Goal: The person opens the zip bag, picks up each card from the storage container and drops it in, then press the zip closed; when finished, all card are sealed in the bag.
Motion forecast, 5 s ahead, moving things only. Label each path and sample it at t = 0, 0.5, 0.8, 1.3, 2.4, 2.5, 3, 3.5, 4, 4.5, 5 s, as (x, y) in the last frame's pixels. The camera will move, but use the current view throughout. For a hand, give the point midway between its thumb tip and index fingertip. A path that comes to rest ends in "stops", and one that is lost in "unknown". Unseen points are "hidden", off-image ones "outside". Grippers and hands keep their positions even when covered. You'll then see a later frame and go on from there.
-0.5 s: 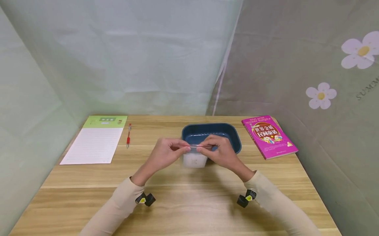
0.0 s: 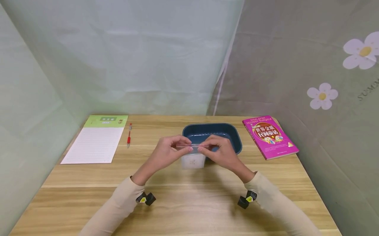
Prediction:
clear zip bag with cards: (193, 157) (189, 156) (185, 153) (173, 148) (153, 153) stops
left hand: (185, 149) (181, 148) (176, 144) (160, 137) (140, 140) stops
right hand: (193, 149) (188, 149) (184, 146) (173, 139) (152, 142) (152, 140) (153, 138) (155, 139) (155, 141) (156, 141) (156, 137)

